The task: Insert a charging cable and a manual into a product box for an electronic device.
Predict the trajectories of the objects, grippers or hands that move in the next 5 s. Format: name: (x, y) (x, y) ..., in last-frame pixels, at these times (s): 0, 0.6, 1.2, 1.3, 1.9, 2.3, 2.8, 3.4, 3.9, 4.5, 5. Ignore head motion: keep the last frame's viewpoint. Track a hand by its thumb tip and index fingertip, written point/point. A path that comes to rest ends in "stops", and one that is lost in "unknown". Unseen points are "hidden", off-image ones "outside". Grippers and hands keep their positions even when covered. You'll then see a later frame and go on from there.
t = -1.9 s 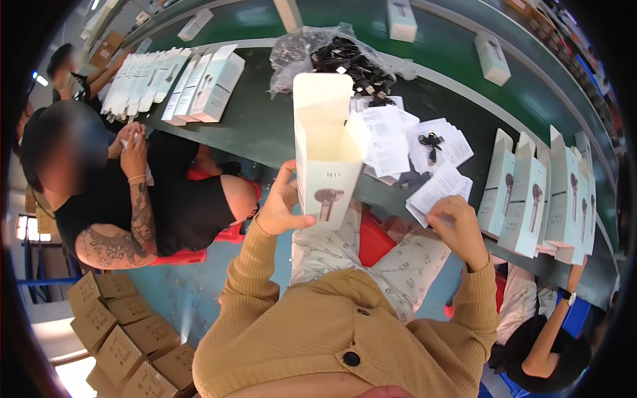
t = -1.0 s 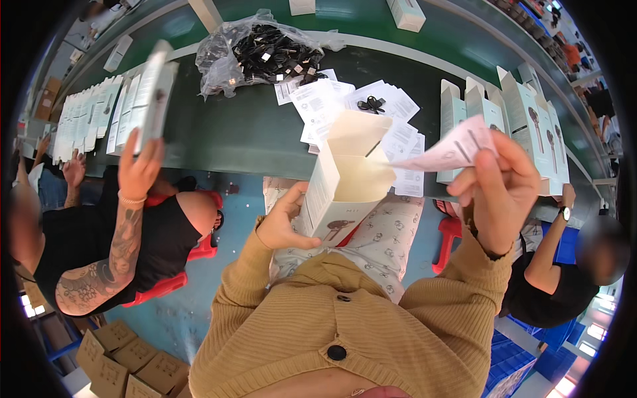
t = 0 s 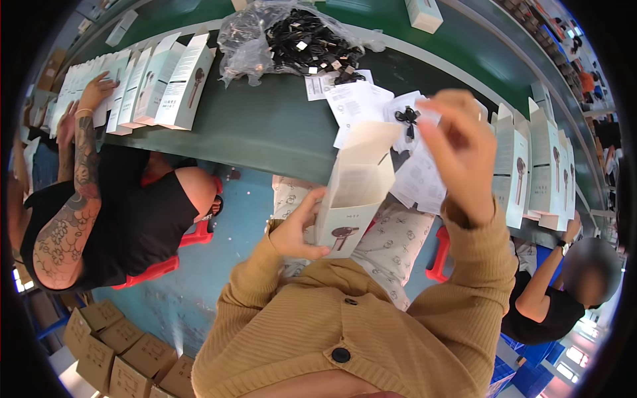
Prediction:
pale blue product box: (356, 194) (338, 194) (380, 180) (430, 174) (532, 151) (536, 159) stops
pale blue product box: (186, 87) (186, 87) (186, 87) (186, 87) (186, 87) (186, 87) (197, 76) (291, 186) (325, 195) (361, 206) (378, 218)
white paper manual: hidden hidden hidden hidden hidden hidden (422, 173) (422, 173) (420, 169) (454, 162) (444, 190)
left hand: (329, 251)/(334, 191) (333, 247)/(322, 190) (390, 261)/(389, 192) (414, 256)/(415, 178) (491, 234)/(492, 185) (407, 216)/(422, 171) (200, 82)/(174, 71) (292, 236)/(274, 182) unknown
right hand: (410, 125)/(411, 105) (392, 58)/(400, 56) (395, 266)/(427, 229) (429, 256)/(463, 224) (529, 181)/(549, 174) (456, 211)/(471, 194) (412, 209)/(421, 182) (419, 192)/(421, 179) (419, 197)/(422, 178) (469, 183)/(469, 173) (488, 180)/(483, 164)

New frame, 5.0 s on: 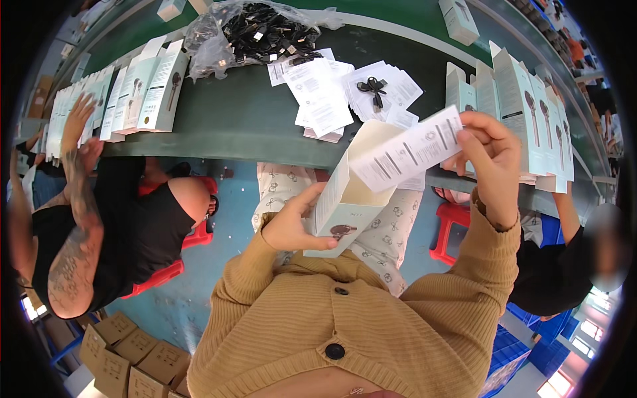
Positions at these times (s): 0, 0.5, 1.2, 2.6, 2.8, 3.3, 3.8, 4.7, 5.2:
pale blue product box: (520, 107) (520, 107) (520, 107) (520, 107) (520, 107) (532, 123) (558, 143) (560, 136) (560, 136)
pale blue product box: (353, 194) (331, 188) (300, 179) (577, 138) (593, 153) stops
pale blue product box: (167, 90) (167, 90) (167, 90) (167, 90) (167, 90) (167, 90) (167, 90) (157, 95) (298, 155)
stack of pale blue product boxes: (486, 99) (486, 99) (486, 99) (486, 99) (486, 99) (507, 127) (540, 149) (538, 143) (538, 143)
white paper manual: (408, 151) (401, 159) (298, 185) hidden hidden hidden hidden hidden hidden
white paper manual: hidden hidden hidden hidden hidden hidden (311, 90) (329, 96) (382, 114)
right hand: (460, 136)/(452, 119) (432, 147)/(418, 137) (297, 46)/(308, 44) (579, 151)/(587, 144) (582, 160)/(594, 153) (566, 211)/(571, 201) (560, 218)/(565, 208) (341, 127)/(338, 122) (441, 117)/(428, 100)

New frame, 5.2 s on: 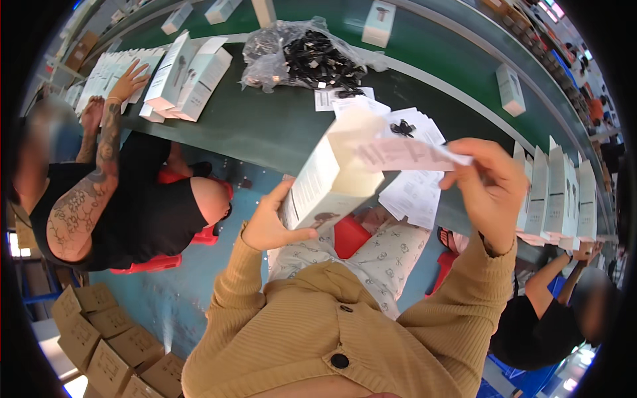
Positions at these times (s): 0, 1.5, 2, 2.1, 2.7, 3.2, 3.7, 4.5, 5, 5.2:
pale blue product box: (330, 177) (375, 195) (493, 187) (505, 197) (507, 187) stops
pale blue product box: (204, 82) (204, 82) (204, 82) (204, 82) (204, 73) (237, 145) (295, 194) (334, 184) (359, 209) (358, 213)
white paper manual: hidden hidden (363, 129) (363, 129) (363, 129) (362, 124) (357, 122) (417, 101) (408, 150) (402, 152)
left hand: (315, 235)/(304, 183) (361, 264)/(358, 205) (358, 228)/(363, 169) (301, 152)/(291, 119) (206, 101)/(186, 84) (227, 171)/(231, 147) (279, 216)/(315, 184) (325, 238)/(325, 185) (337, 256)/(348, 197) (336, 258)/(351, 199)
right hand: (458, 164)/(451, 148) (390, 265)/(412, 222) (488, 210)/(506, 198) (499, 208)/(515, 199) (366, 168)/(365, 145) (357, 162)/(362, 144) (359, 153)/(364, 154) (440, 105)/(440, 104) (454, 141)/(450, 128) (428, 154)/(426, 127)

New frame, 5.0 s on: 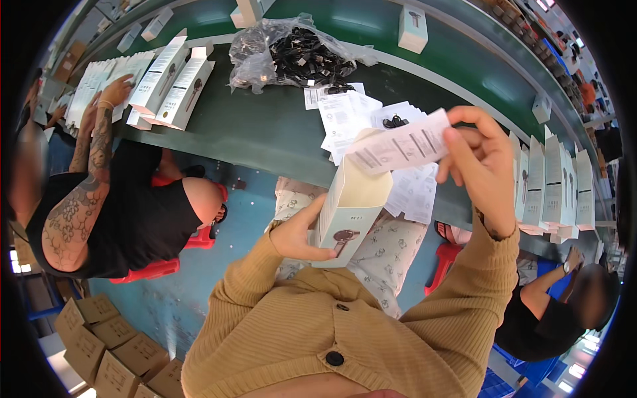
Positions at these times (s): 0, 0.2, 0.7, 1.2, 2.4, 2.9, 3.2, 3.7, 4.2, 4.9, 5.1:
pale blue product box: (353, 207) (353, 211) (357, 208) (323, 188) (361, 217) (475, 174) (489, 172) stops
white paper manual: (401, 145) (395, 147) (395, 171) hidden hidden hidden hidden hidden hidden hidden hidden
white paper manual: hidden hidden hidden (294, 135) (294, 135) (294, 135) (294, 135) (298, 155) (290, 133) (349, 194) (352, 201)
left hand: (333, 256)/(342, 195) (333, 258)/(344, 197) (334, 261)/(346, 203) (317, 251)/(320, 190) (341, 266)/(355, 208) (367, 228)/(358, 164) (269, 140)/(253, 111) (281, 165)/(275, 155) (275, 163)/(271, 159) (309, 205)/(308, 192) (224, 98)/(209, 79)
right hand: (449, 135)/(444, 121) (422, 148)/(419, 121) (434, 150)/(420, 145) (349, 81)/(363, 83) (388, 256)/(396, 213) (455, 215)/(477, 201) (482, 192)/(499, 182) (328, 215)/(331, 200) (321, 198)/(318, 183) (360, 183)/(352, 169) (370, 183)/(366, 179)

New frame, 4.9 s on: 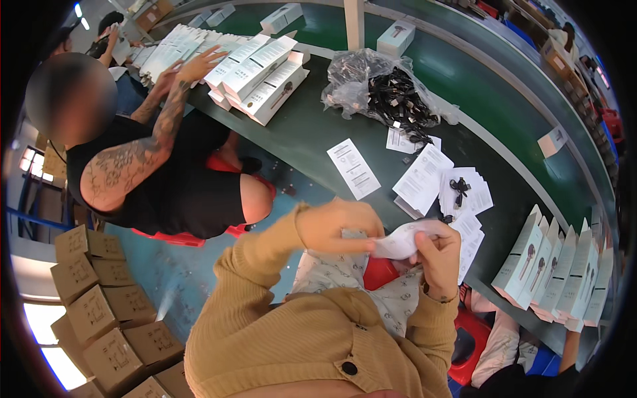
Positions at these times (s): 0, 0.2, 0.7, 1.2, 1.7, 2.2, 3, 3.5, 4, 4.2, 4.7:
pale blue product box: (277, 92) (277, 92) (292, 115) (386, 221) (381, 236) (373, 225) (419, 248) (530, 264) (528, 249) stops
pale blue product box: hidden hidden hidden hidden (268, 79) (268, 79) (268, 79) (268, 79) (268, 79) (272, 71) (292, 141)
white paper manual: (408, 240) (405, 245) (435, 246) (456, 227) hidden hidden hidden hidden hidden hidden hidden
white paper manual: (353, 168) (353, 168) (353, 168) (353, 168) (353, 168) (353, 168) (353, 168) (353, 168) (353, 168) (353, 168) (369, 204)
black charging cable: hidden hidden hidden hidden hidden (424, 137) (407, 258) hidden hidden hidden hidden
left hand: (369, 237)/(370, 225) (313, 111)/(304, 89) (295, 137)/(274, 103) (359, 269)/(363, 209) (359, 281)/(364, 224) (357, 273)/(358, 219) (386, 295)/(396, 238) (457, 297)/(470, 244) (261, 88)/(240, 66) (284, 98)/(265, 76) (269, 163)/(271, 136)
right hand: (417, 232)/(412, 217) (424, 233)/(421, 228) (450, 248)/(449, 242) (478, 240)/(480, 223) (454, 158)/(457, 153) (429, 138)/(434, 136) (436, 289)/(454, 263) (487, 306)/(525, 286) (472, 256)/(484, 239) (358, 224)/(365, 201) (390, 224)/(388, 217)

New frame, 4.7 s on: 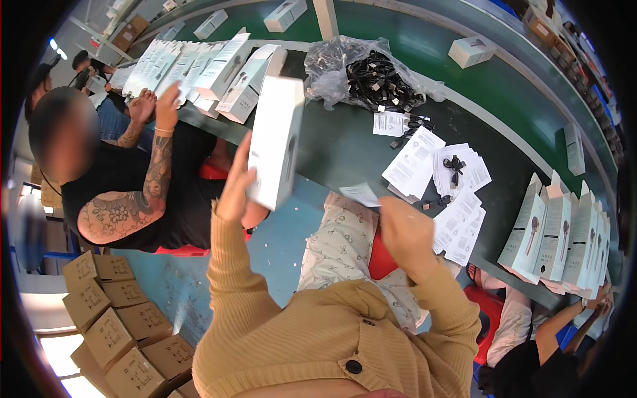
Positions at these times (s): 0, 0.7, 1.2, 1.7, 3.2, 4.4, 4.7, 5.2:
pale blue product box: (276, 141) (387, 239) (357, 224) (359, 211) (543, 224) stops
pale blue product box: (249, 85) (249, 85) (249, 85) (249, 85) (254, 75) (357, 197) (385, 224) (397, 259)
white paper manual: (361, 195) (460, 234) hidden hidden hidden hidden hidden hidden
white paper manual: hidden hidden hidden hidden (452, 216) (453, 223) (475, 216) (461, 237)
left hand: (255, 166)/(255, 138) (339, 277)/(364, 236) (331, 274)/(363, 234) (345, 264)/(349, 214) (258, 85)/(235, 62) (353, 232)/(328, 165) (362, 238)/(380, 214) (370, 293)/(397, 247)
right hand: (385, 213)/(383, 205) (500, 239)/(500, 229) (440, 124)/(442, 122) (456, 118)/(457, 115) (449, 243)/(468, 219) (449, 243)/(453, 242) (485, 236)/(484, 231) (503, 238)/(495, 229)

